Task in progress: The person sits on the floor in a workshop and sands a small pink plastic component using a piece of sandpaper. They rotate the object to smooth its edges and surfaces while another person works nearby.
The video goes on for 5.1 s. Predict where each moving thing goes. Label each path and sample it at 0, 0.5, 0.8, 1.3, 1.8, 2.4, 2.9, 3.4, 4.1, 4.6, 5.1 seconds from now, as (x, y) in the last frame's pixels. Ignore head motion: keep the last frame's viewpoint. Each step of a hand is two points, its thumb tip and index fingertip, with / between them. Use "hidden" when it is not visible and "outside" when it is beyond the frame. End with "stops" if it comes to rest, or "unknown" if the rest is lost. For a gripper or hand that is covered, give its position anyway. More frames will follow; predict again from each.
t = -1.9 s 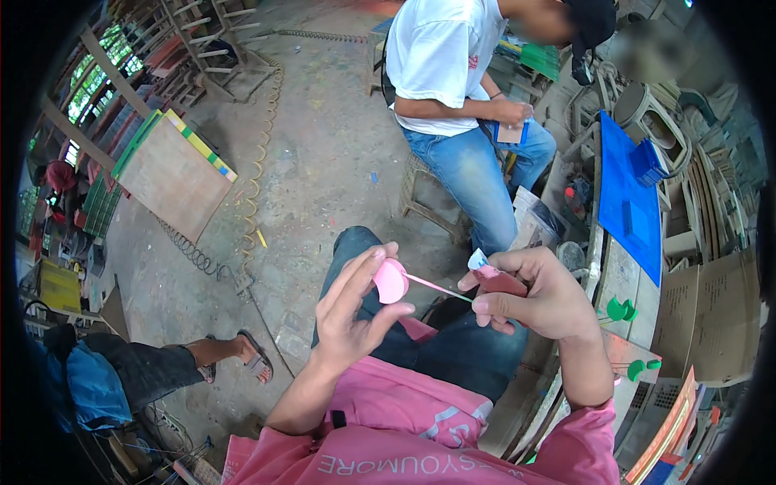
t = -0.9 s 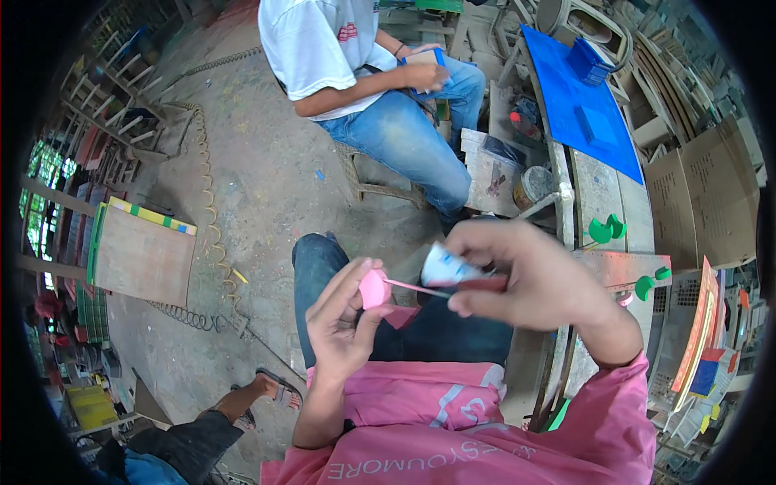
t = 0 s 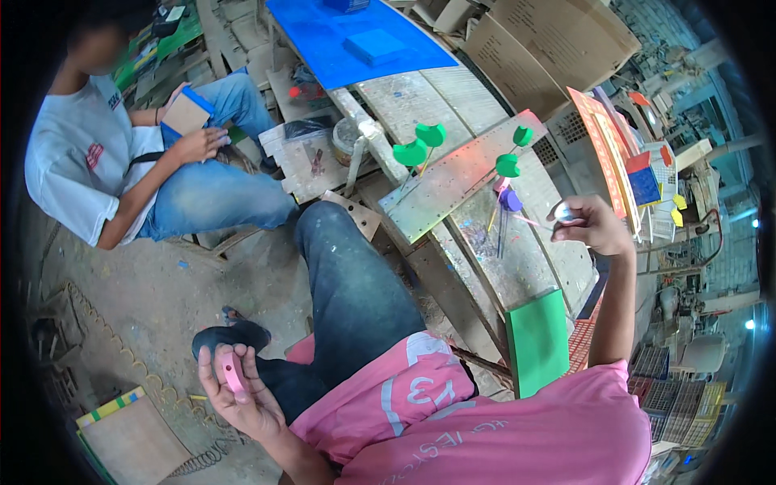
pink crescent-shaped piece: (233, 372) (258, 361) (253, 390) (216, 449) (216, 449) (212, 449) (208, 446) (201, 439) (201, 430) (200, 424) (187, 449)
folded red sandpaper with printed back: (566, 215) (545, 213) (360, 342) (233, 442) (230, 443) (220, 428) (229, 431) (227, 423) (219, 413) (212, 405) (202, 427)
left hand: (239, 395)/(205, 347) (264, 383)/(224, 337) (266, 422)/(211, 361) (244, 478)/(181, 434) (252, 454)/(183, 455) (244, 458)/(182, 456) (242, 445)/(182, 459) (228, 440)/(181, 451) (229, 431)/(183, 443) (228, 425)/(180, 437) (219, 447)/(172, 463)
right hand: (556, 236)/(553, 221) (540, 226)/(541, 215) (369, 369)/(356, 342) (237, 464)/(216, 433) (222, 455)/(214, 432) (211, 444)/(206, 424) (213, 450)/(214, 424) (211, 438)/(217, 417) (208, 430)/(213, 409) (202, 423)/(209, 404) (197, 443)/(199, 422)

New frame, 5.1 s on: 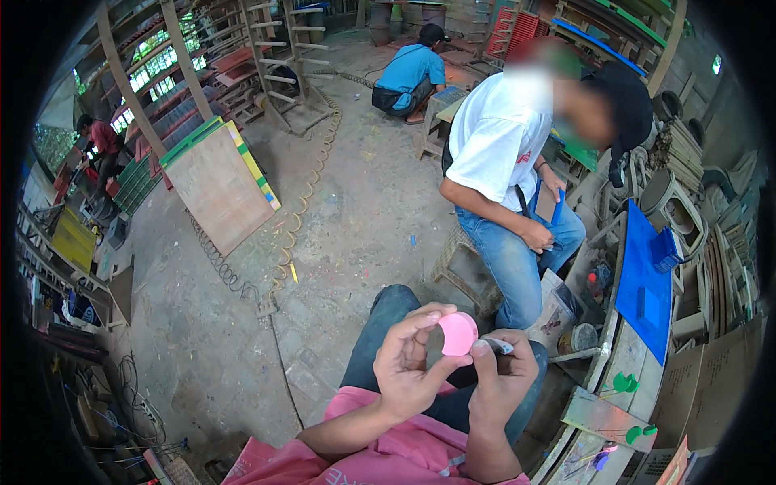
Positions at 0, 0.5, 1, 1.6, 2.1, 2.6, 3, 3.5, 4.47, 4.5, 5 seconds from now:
pink crescent-shaped piece: (458, 333) (455, 339) (460, 338) (457, 333) (455, 315) (466, 322) (468, 324) (476, 330) stops
folded red sandpaper with printed back: (497, 347) (497, 346) (500, 346) (526, 334) (494, 345) (502, 347) (518, 341) (513, 349) (517, 349) stops
left hand: (465, 359)/(433, 316) (461, 364)/(428, 320) (465, 365)/(435, 321) (463, 360)/(431, 310) (457, 341)/(428, 286) (466, 349)/(434, 292) (467, 346)/(440, 292) (476, 354)/(447, 300) (479, 358)/(448, 302) stops
right hand: (475, 343)/(488, 342) (475, 342)/(488, 341) (478, 344)/(491, 343) (502, 330)/(517, 330) (472, 339)/(494, 332) (474, 334)/(497, 332) (492, 329)/(511, 328) (488, 336)/(511, 333) (492, 336)/(515, 333) stops

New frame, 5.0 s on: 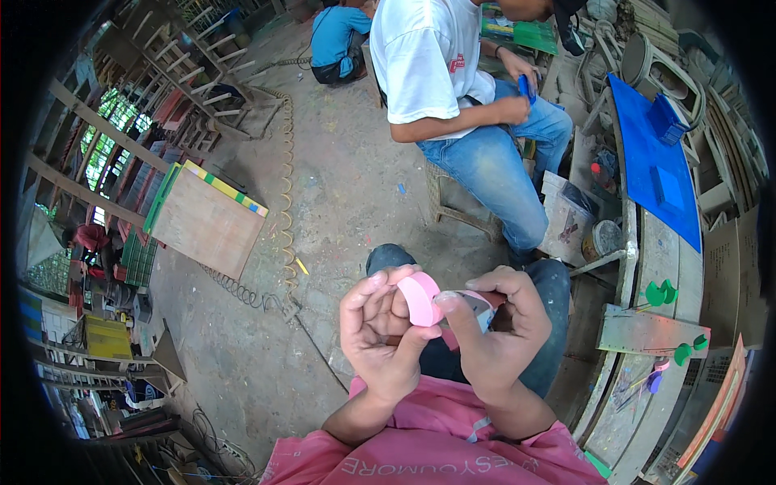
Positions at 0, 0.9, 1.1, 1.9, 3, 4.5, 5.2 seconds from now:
pink crescent-shaped piece: (422, 298) (434, 297) (421, 315) (406, 331) (407, 324) (415, 332) (420, 335)
folded red sandpaper with printed back: (481, 309) (488, 316) (475, 340) (467, 328) (466, 329) (475, 335) (487, 317)
left hand: (436, 328)/(368, 275) (443, 333)/(402, 274) (434, 340)/(414, 293) (429, 338)/(406, 316) (428, 334)/(405, 308) (434, 335)/(421, 314) (437, 331)/(429, 317)
right hand: (440, 301)/(473, 291) (432, 321)/(459, 301) (438, 332)/(458, 301) (430, 328)/(458, 309) (433, 325)/(460, 307) (436, 334)/(469, 314) (447, 323)/(481, 297)

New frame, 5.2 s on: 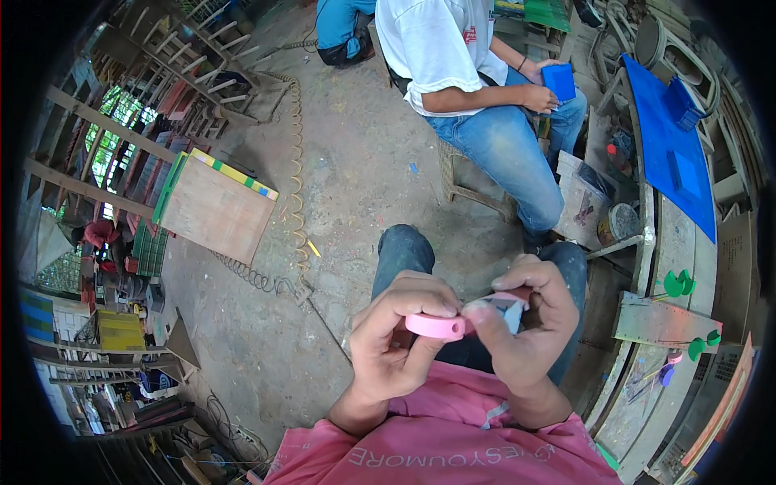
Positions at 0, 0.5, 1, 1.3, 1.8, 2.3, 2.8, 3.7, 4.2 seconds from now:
pink crescent-shaped piece: (435, 326) (454, 323) (450, 322) (446, 320) (455, 320) stops
folded red sandpaper with printed back: (507, 308) (509, 292) (527, 282) (504, 310) (512, 300) (507, 315) (521, 296) (514, 312) (521, 292)
right hand: (464, 314)/(500, 286) (442, 342)/(484, 275) (495, 296)/(508, 263) (469, 316)/(499, 282) (472, 309)/(510, 268) (469, 314)/(507, 272) (478, 301)/(517, 259) (476, 314)/(511, 267) (481, 302)/(513, 259)

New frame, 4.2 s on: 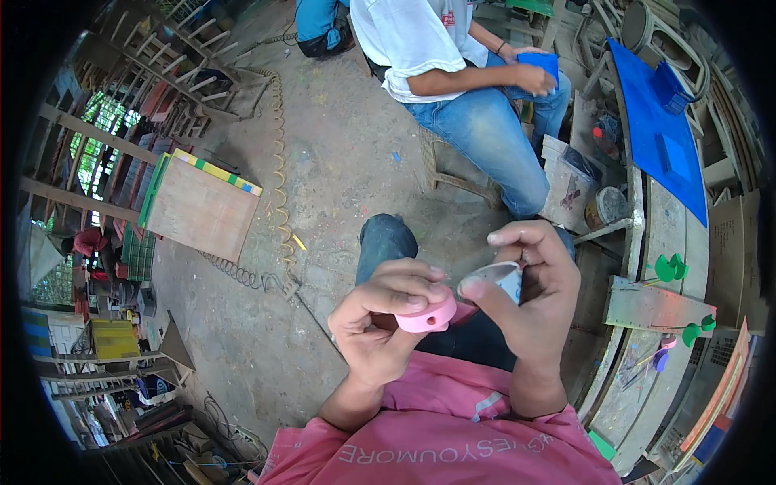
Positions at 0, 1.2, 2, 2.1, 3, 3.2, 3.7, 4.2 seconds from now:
pink crescent-shaped piece: (428, 314) (438, 318) (438, 305) (438, 306) (444, 302) (449, 305) (478, 305) (480, 288)
folded red sandpaper with printed back: (500, 281) (495, 258) (498, 304) (499, 295) (515, 268) (518, 286) (549, 296) (556, 326)
left hand: (442, 318)/(421, 303) (453, 320)/(430, 305) (453, 311)/(435, 299) (457, 315)/(432, 299) (460, 310)/(444, 288) (464, 312)/(450, 285) (473, 308)/(470, 286) (465, 329)/(443, 271)
right hand: (457, 293)/(490, 246) (448, 318)/(465, 246) (450, 310)/(494, 254) (460, 298)/(501, 246) (463, 323)/(481, 254) (460, 315)/(468, 271) (489, 314)/(498, 278) (486, 316)/(509, 288)

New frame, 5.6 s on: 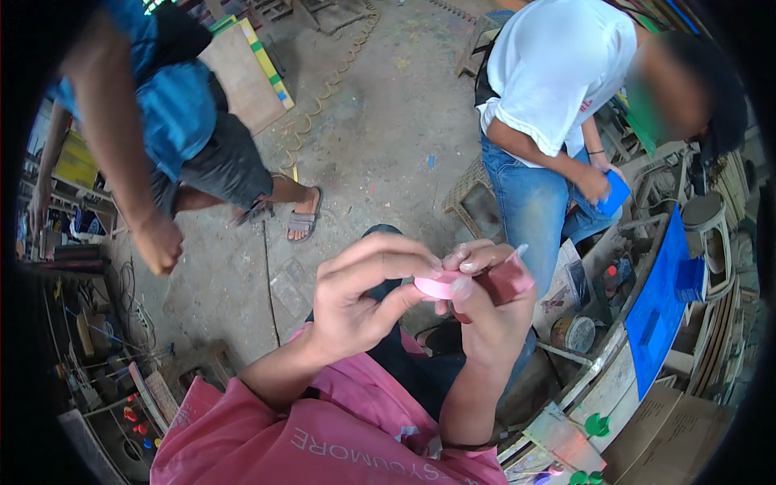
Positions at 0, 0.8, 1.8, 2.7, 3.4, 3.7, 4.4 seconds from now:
pink crescent-shaped piece: (441, 285) hidden hidden hidden hidden hidden (66, 389)
folded red sandpaper with printed back: (506, 279) hidden hidden hidden hidden hidden (48, 339)

